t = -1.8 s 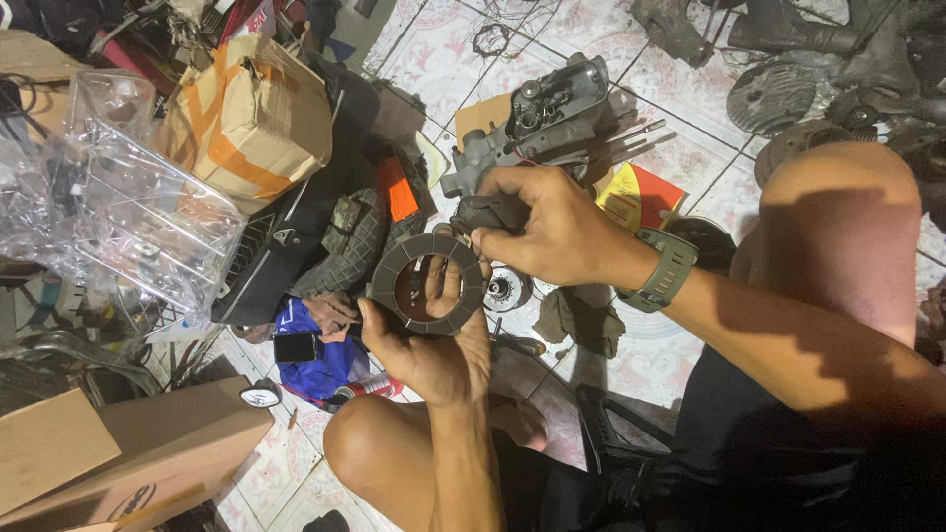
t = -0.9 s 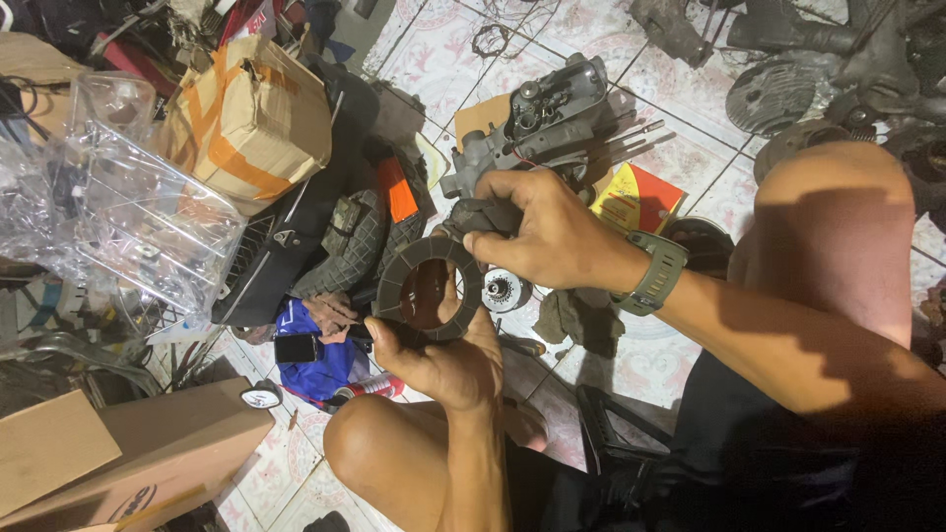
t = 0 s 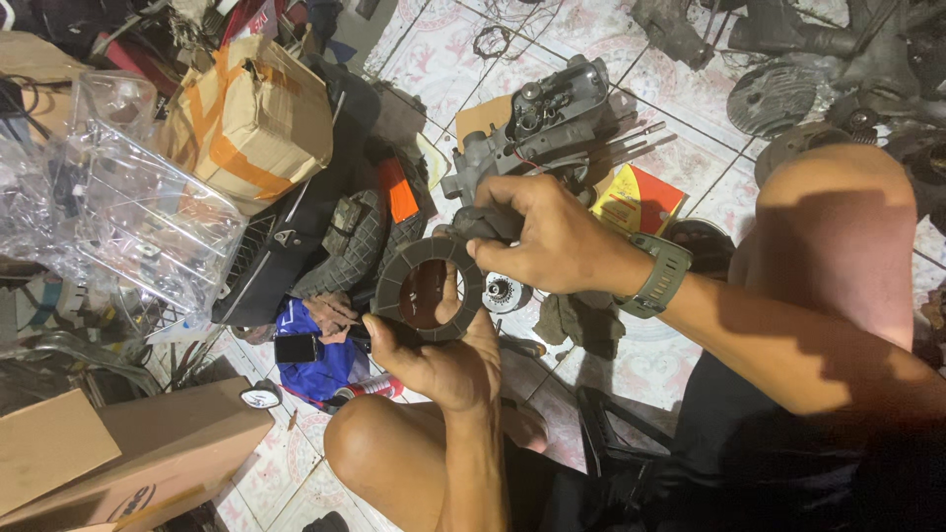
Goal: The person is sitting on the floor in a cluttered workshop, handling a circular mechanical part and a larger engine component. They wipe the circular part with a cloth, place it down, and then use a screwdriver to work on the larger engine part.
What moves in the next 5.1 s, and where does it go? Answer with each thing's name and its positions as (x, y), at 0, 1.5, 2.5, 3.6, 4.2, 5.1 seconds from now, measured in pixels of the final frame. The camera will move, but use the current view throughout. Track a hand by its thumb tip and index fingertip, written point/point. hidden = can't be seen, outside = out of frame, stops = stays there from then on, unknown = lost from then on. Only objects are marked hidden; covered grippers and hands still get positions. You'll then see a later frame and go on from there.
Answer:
ring-shaped clutch plate stack: (429, 290) (426, 290) (432, 290) (429, 288) (399, 294) (385, 311)
small dark grey cloth: (488, 223) (492, 216) (491, 220) (494, 203) (488, 247) (475, 294)
left hand: (385, 327)/(388, 279) (360, 325)/(389, 277) (379, 326)/(394, 279) (360, 321)/(402, 261) (319, 328)/(363, 242) (305, 339)/(358, 258)
right hand: (484, 248)/(482, 240) (485, 241)/(480, 231) (481, 244)/(480, 234) (474, 231)/(472, 216) (480, 272)/(463, 260) (484, 282)/(464, 302)

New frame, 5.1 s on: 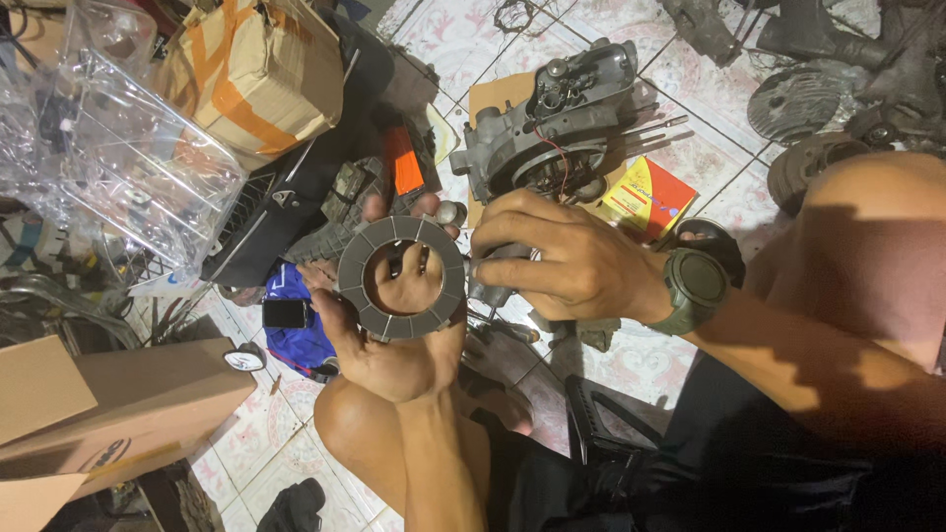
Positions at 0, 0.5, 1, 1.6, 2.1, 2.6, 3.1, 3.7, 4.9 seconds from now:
ring-shaped clutch plate stack: (402, 278) (402, 289) (406, 287) (409, 291) (409, 293) (398, 294) (405, 292) (415, 292) (406, 295)
small dark grey cloth: (500, 269) (489, 286) (489, 292) (495, 294) (494, 294) (499, 253) (502, 271) (506, 260) (495, 266)
left hand: (316, 300)/(378, 219) (318, 298)/(354, 228) (325, 296)/(363, 219) (331, 295)/(369, 219) (333, 296)/(369, 220) (320, 306)/(353, 225) (331, 308)/(359, 222) (337, 308)/(369, 222) (335, 324)/(344, 239)
right hand: (510, 257)/(486, 276) (511, 272)/(480, 291) (496, 289)/(478, 294) (485, 300)/(479, 300) (488, 303)/(478, 300) (483, 287)/(481, 263) (481, 302)/(474, 281) (479, 283)/(467, 273) (474, 287)/(487, 295)

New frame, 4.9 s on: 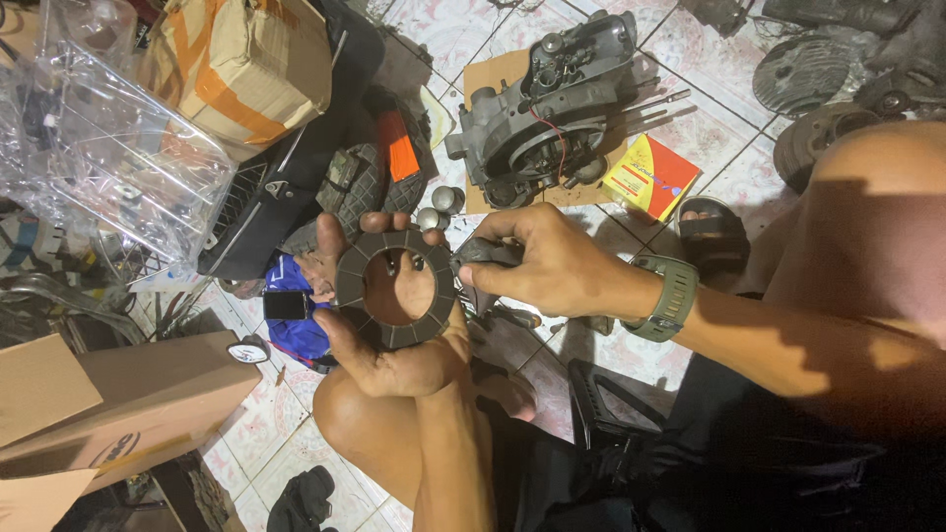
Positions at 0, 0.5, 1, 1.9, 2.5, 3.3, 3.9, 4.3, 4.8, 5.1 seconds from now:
small dark grey cloth: (488, 254) (485, 251) (485, 250) (487, 243) (488, 247) (496, 265) (492, 268) (491, 284) (491, 254) (485, 250)
left hand: (320, 320)/(328, 232) (333, 331)/(332, 234) (337, 339)/(334, 240) (342, 337)/(341, 236) (339, 335)/(338, 235) (335, 303)/(357, 210) (318, 294)/(360, 205) (317, 304)/(355, 211) (317, 312)/(349, 214) (317, 313)/(333, 217)
right hand: (466, 277)/(480, 284) (465, 270)/(488, 275) (467, 269)/(482, 271) (467, 262)/(489, 267) (468, 266)/(486, 269) (473, 279)/(470, 269) (486, 278)/(470, 293) (482, 299)/(467, 301) (483, 269)/(467, 275) (466, 282)/(466, 258)

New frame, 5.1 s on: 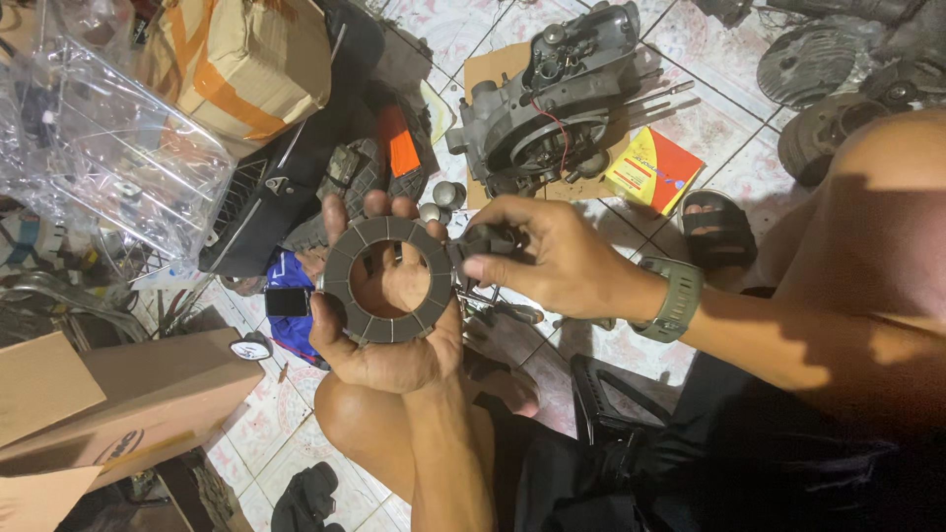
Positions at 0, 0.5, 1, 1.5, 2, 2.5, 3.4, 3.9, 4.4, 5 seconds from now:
ring-shaped clutch plate stack: (389, 279) (393, 282) (401, 289) (412, 298) (409, 301) (411, 302) (414, 303) (413, 305) (402, 287) (388, 280)
small dark grey cloth: (488, 244) (490, 251) (492, 256) (496, 259) (492, 259) (495, 260) (495, 251) (496, 249) (516, 208) (513, 225)
left hand: (319, 308)/(333, 211) (327, 315)/(334, 216) (341, 328)/(347, 223) (358, 346)/(355, 230) (353, 350)/(353, 233) (358, 353)/(358, 235) (360, 356)/(362, 234) (358, 352)/(362, 236) (335, 320)/(344, 223) (321, 312)/(323, 222)
right hand: (469, 277)/(468, 252) (467, 281)/(474, 280) (472, 285)/(504, 288) (474, 287)/(466, 282) (473, 287)/(490, 290) (475, 290)/(487, 290) (472, 278)/(486, 280) (473, 276)/(473, 274) (486, 237)/(515, 236) (492, 316)/(445, 267)

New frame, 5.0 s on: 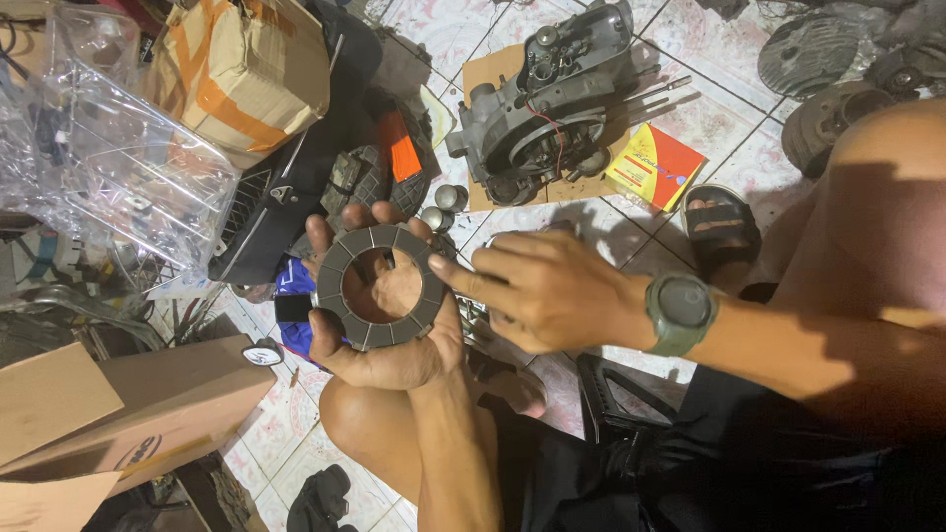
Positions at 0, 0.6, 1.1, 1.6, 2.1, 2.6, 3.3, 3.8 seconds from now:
ring-shaped clutch plate stack: (381, 287) (401, 262) (410, 259) (404, 264) (397, 265) (391, 277) (376, 287) (398, 269)
small dark grey cloth: (502, 230) (499, 247) (503, 245) (501, 237) (494, 256) (480, 291) (474, 301) (498, 225)
left hand: (316, 321)/(317, 232) (332, 284)/(354, 207) (338, 300)/(348, 205) (322, 289)/(345, 207) (316, 290)/(337, 209) (313, 307)/(339, 218) (298, 332)/(304, 251) (326, 315)/(323, 237)
right hand: (487, 319)/(438, 272) (475, 266)/(473, 257) (474, 271)/(468, 254) (469, 271)/(457, 243) (468, 281)/(463, 264) (492, 295)/(460, 303) (472, 306)/(454, 300) (476, 252)/(482, 244)

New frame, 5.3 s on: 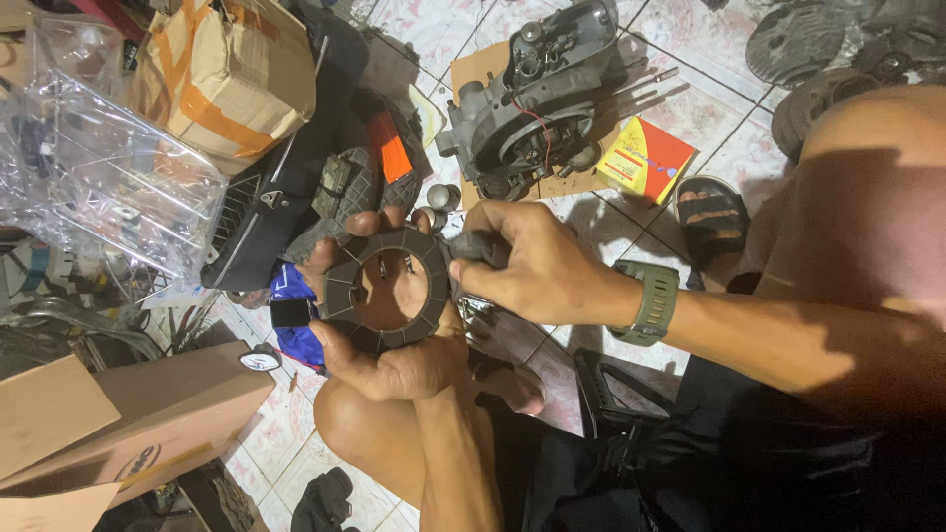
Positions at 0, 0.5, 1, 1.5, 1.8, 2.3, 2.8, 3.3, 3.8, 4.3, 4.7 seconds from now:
left hand: (318, 334)/(329, 258) (315, 334)/(326, 258) (309, 315)/(311, 249) (316, 325)/(328, 258) (316, 328)/(329, 256) (321, 328)/(331, 258) stops
right hand: (457, 272)/(474, 271) (453, 271)/(470, 267) (455, 265)/(470, 258) (458, 266)/(470, 258) (455, 266)/(471, 260) (458, 265)/(456, 254) (457, 270)/(474, 266) (457, 273)/(472, 267) (459, 273)/(472, 269) (461, 276)/(485, 274) (460, 270)/(478, 266)

